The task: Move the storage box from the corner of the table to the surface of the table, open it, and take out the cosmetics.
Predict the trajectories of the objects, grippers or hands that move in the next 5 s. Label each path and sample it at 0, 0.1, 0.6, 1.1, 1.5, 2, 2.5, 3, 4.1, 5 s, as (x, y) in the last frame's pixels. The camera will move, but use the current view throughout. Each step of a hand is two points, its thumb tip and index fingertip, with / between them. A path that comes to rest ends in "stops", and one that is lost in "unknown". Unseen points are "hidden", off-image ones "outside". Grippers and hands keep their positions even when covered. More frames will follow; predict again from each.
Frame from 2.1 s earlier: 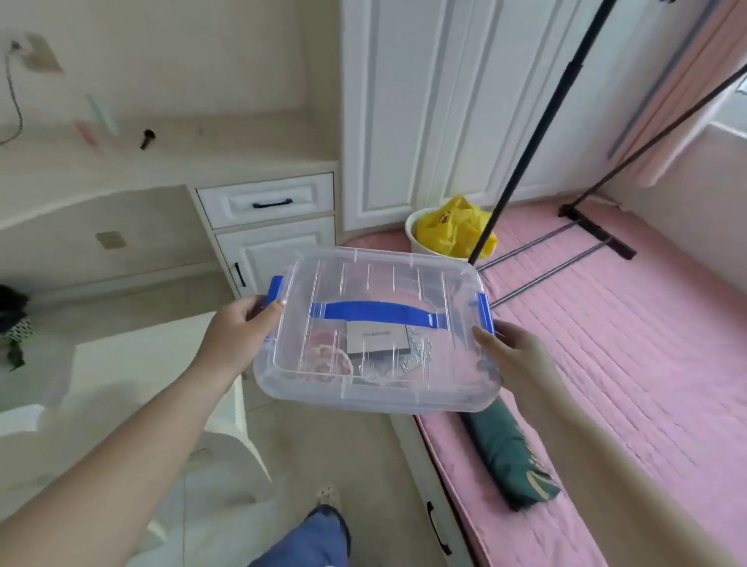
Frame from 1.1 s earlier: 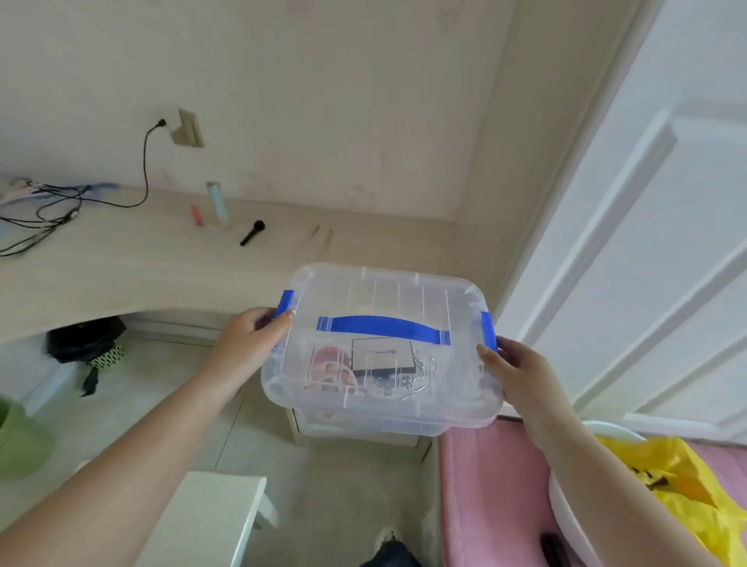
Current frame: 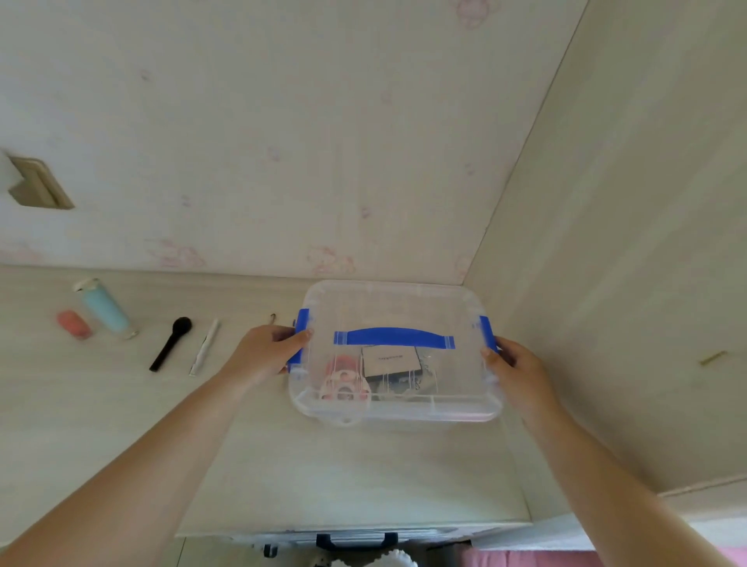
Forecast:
clear plastic storage box with blue latches: (393, 367) (395, 364) (390, 353) (389, 350) (392, 349) stops
clear plastic lid with blue handle: (394, 346) (397, 343) (391, 328) (390, 325) (392, 325) (391, 322) (392, 301) (385, 249) (384, 279) (385, 270)
round pink and white cake-style compact: (344, 397) (348, 394) (345, 379) stops
cream rectangular palette with black border: (390, 360) (392, 359) (388, 348) stops
ornate white and blue oblong palette: (411, 382) (413, 380) (409, 363) stops
left hand: (310, 332)/(311, 348) (314, 328)/(314, 341) (308, 312)/(307, 322) (289, 311)/(292, 337) (290, 323)/(305, 332) (346, 386)/(312, 314) (340, 341)/(306, 280) (323, 234)/(305, 232) (339, 249)/(317, 255) (384, 338)/(381, 311)
right hand: (482, 349)/(481, 336) (484, 344)/(482, 333) (479, 327)/(480, 322) (487, 321)/(481, 330) (493, 335)/(478, 336) (446, 383)/(470, 327) (449, 351)/(472, 304) (451, 252)/(476, 240) (430, 254)/(457, 251) (389, 326)/(382, 303)

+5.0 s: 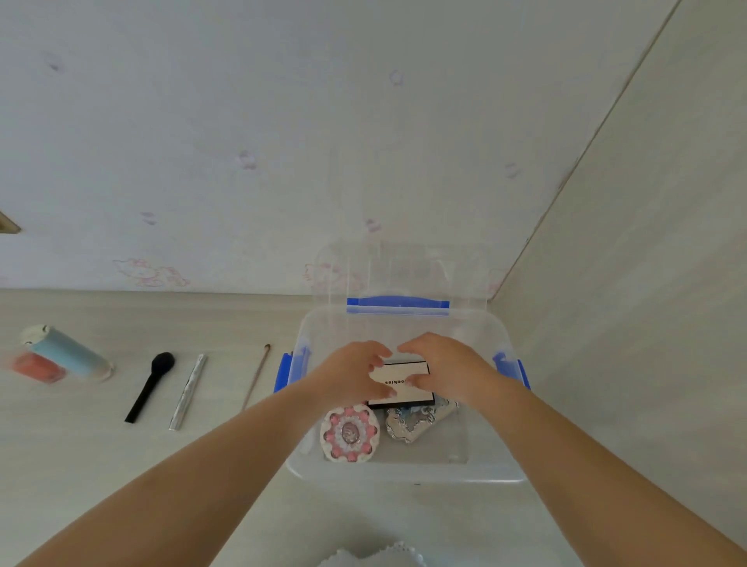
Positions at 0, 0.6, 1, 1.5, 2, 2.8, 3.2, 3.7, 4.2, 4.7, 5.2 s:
round pink and white cake-style compact: (350, 434) (350, 434) (352, 440) (356, 431) (361, 414) (122, 521) outside outside (0, 458) stops
cream rectangular palette with black border: (399, 382) (390, 387) (394, 391) (403, 399) (419, 348) (225, 442) (104, 458) (84, 472) (85, 470) (84, 472) (86, 463)
left hand: (397, 394)/(393, 353) (347, 419)/(358, 395) (347, 420)/(355, 399) (357, 424)/(360, 399) (354, 400)/(344, 376) (113, 515)/(114, 504) outside outside (21, 482)/(13, 433) (28, 476)/(14, 436) (5, 437)/outside
right hand: (404, 376)/(395, 342) (403, 402)/(393, 371) (400, 414)/(393, 355) (404, 395)/(395, 373) (425, 343)/(426, 318) (237, 434)/(235, 408) (117, 451)/(124, 432) (94, 469)/(113, 454) (84, 463)/(126, 454) (81, 466)/(134, 449) (99, 425)/(150, 412)

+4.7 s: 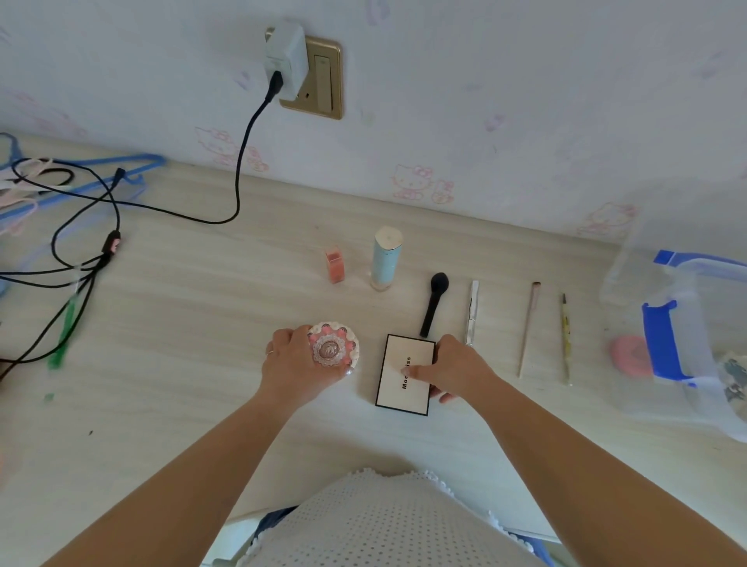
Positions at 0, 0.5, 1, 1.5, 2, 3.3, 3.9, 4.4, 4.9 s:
small round pink blush compact: (631, 355) (631, 355) (631, 355) (631, 355) (638, 370) (720, 339) (692, 284) (504, 358) (482, 399)
ornate white and blue oblong palette: (734, 380) (734, 380) (734, 380) (734, 380) (717, 391) (713, 387) outside (643, 396) (560, 432)
left hand: (348, 367)/(314, 327) (362, 332)/(331, 292) (627, 336)/(630, 306) outside (650, 369)/(640, 343) (744, 355)/(732, 318) (741, 285)/(705, 260) (515, 363)/(515, 340) (487, 401)/(487, 376)
right hand: (401, 369)/(433, 361) (431, 336)/(458, 331) (670, 345)/(673, 325) outside (744, 388)/(697, 353) (738, 388)/(713, 367) outside (638, 401)/(631, 383) (559, 434)/(562, 426)

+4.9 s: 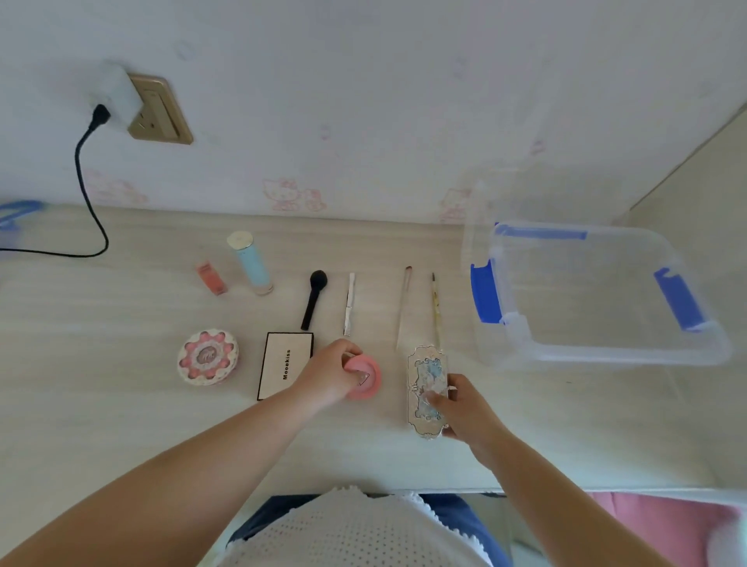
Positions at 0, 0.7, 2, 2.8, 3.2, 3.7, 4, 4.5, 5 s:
clear plastic lid with blue handle: (543, 219) (543, 219) (543, 219) (544, 221) (536, 227) (582, 192) (603, 213) (601, 277) (591, 290)
left hand: (361, 376)/(362, 354) (375, 387)/(368, 341) (447, 294)/(453, 279) (507, 196)/(463, 182) (511, 203)/(470, 187) (545, 191)/(494, 153) (559, 224)/(504, 185) (564, 333)/(521, 269) (590, 366)/(519, 296)
right hand: (424, 392)/(430, 386) (422, 379)/(434, 376) (476, 307)/(472, 300) (628, 194)/(643, 173) (609, 211)/(630, 197) (681, 181)/(718, 154) (725, 216)/(745, 192) (697, 305)/(710, 287) (673, 327)/(680, 303)

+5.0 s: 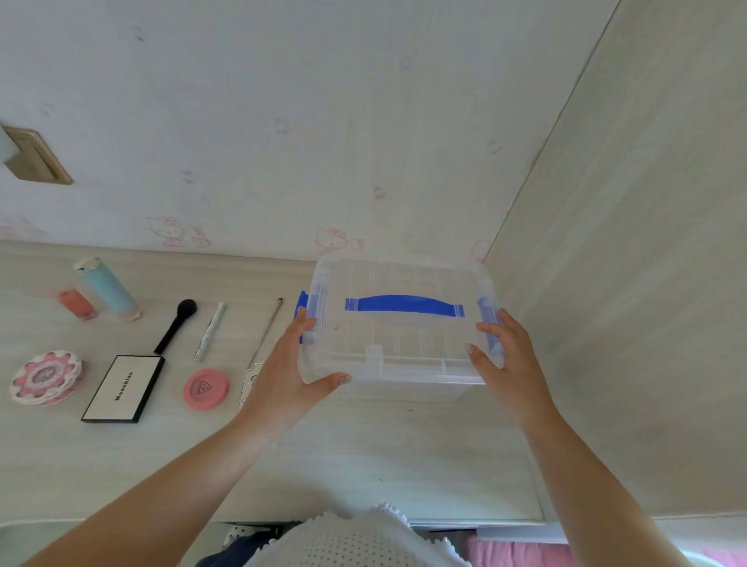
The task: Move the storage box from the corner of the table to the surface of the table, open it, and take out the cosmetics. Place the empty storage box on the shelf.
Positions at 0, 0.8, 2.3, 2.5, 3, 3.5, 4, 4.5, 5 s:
clear plastic storage box with blue latches: (400, 344) (401, 343) (401, 342) (386, 339) (312, 249) hidden hidden hidden hidden
clear plastic lid with blue handle: (404, 316) (405, 317) (401, 314) (383, 300) (291, 146) hidden hidden hidden hidden
left hand: (352, 378)/(319, 316) (331, 324)/(325, 313) (332, 344)/(318, 302) (322, 321)/(314, 294) (188, 214)/(195, 111) unknown
right hand: (467, 349)/(471, 326) (486, 329)/(521, 311) (476, 336)/(502, 313) (464, 322)/(493, 299) (431, 257)/(517, 155) unknown

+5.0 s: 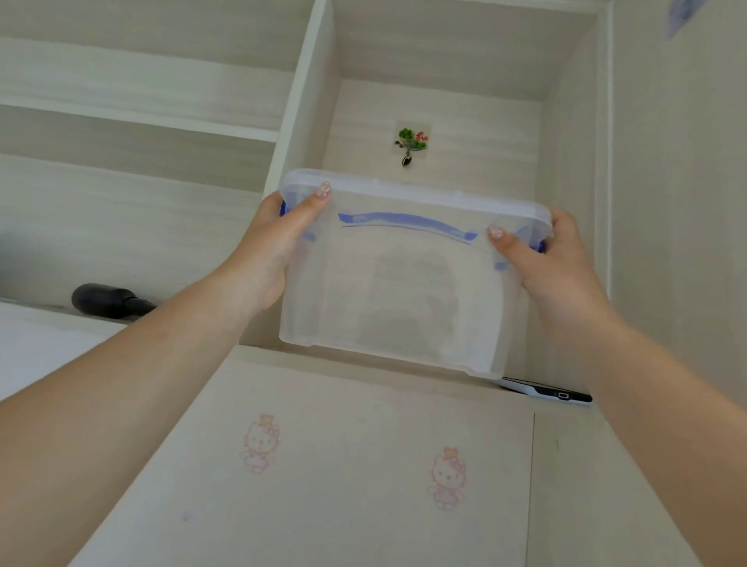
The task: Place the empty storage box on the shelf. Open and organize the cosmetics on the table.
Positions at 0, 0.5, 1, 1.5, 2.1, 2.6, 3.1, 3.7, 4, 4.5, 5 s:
clear plastic storage box with blue latches: (405, 281) (386, 309) (379, 308) (362, 311) hidden hidden hidden hidden hidden hidden hidden
clear plastic lid with blue handle: (412, 213) (391, 254) (382, 260) (363, 273) hidden hidden hidden hidden hidden hidden hidden
left hand: (329, 181)/(323, 204) (337, 237)/(319, 238) (332, 252)/(311, 240) (307, 342)/(272, 290) outside outside outside outside outside outside outside
right hand: (489, 224)/(520, 207) (450, 265)/(479, 246) (437, 268)/(476, 253) (427, 345)/(477, 313) outside outside outside outside outside outside outside

